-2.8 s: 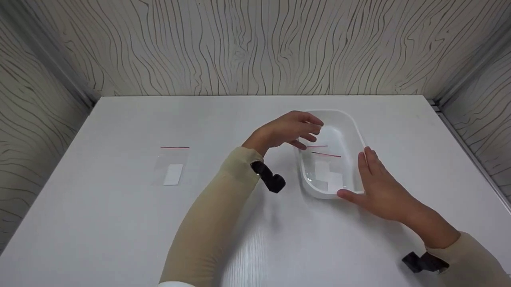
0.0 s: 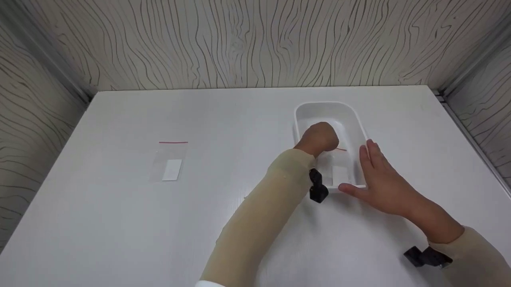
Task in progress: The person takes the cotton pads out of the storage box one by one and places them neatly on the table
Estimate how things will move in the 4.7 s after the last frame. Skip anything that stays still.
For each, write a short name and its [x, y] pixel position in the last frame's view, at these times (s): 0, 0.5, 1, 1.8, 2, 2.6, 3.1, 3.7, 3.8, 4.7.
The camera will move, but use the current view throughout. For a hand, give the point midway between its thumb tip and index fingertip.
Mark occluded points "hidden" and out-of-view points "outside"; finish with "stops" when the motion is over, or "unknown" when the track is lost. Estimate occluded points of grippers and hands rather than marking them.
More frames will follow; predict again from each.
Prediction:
clear zip bag with cotton pad: [334, 167] [334, 165] [335, 164] [336, 165] [336, 165] [336, 164] [336, 163] [335, 160] [335, 159] [336, 155]

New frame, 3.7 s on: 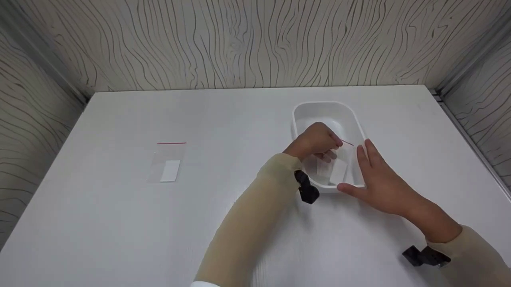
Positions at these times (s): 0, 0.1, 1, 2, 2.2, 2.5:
clear zip bag with cotton pad: [334, 160] [334, 159] [334, 155] [330, 143] [328, 140] [325, 140]
left hand: [344, 154] [344, 154] [343, 147] [334, 134] [332, 131] [329, 131]

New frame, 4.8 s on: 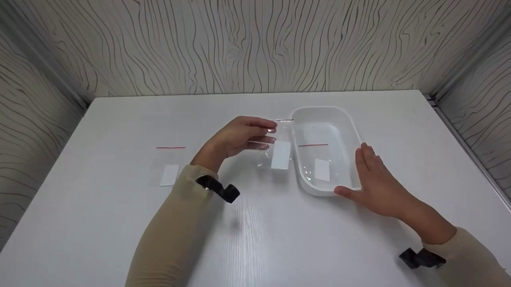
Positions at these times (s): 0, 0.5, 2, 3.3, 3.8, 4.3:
clear zip bag with cotton pad: hidden [262, 146] [221, 150] [207, 158] stops

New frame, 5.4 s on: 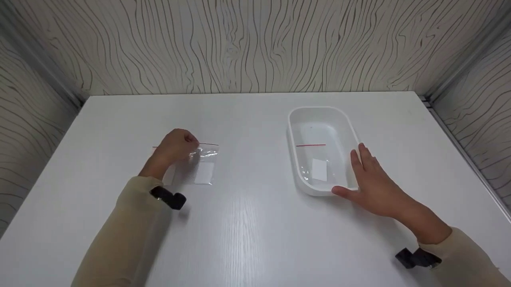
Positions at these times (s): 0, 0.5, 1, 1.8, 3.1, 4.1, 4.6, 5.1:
left hand: [203, 150] [198, 149] [198, 147] [200, 144] [217, 141] [231, 140] [239, 141] [247, 139]

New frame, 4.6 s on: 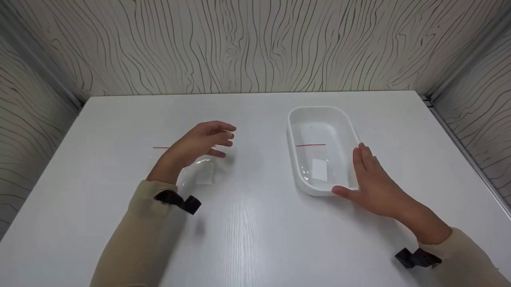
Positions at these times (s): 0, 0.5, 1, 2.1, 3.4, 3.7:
left hand: [239, 141] [247, 139] [256, 138] [280, 133] [310, 134] unknown

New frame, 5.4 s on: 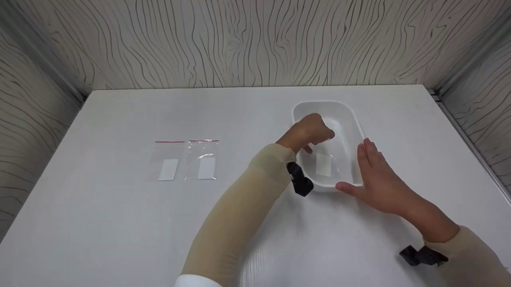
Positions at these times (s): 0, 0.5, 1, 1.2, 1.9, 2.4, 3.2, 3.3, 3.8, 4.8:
clear zip bag with cotton pad: [317, 159] [317, 159] [317, 159] [317, 159] [322, 162] [323, 164] [324, 163] [328, 158] [329, 154] [329, 148]

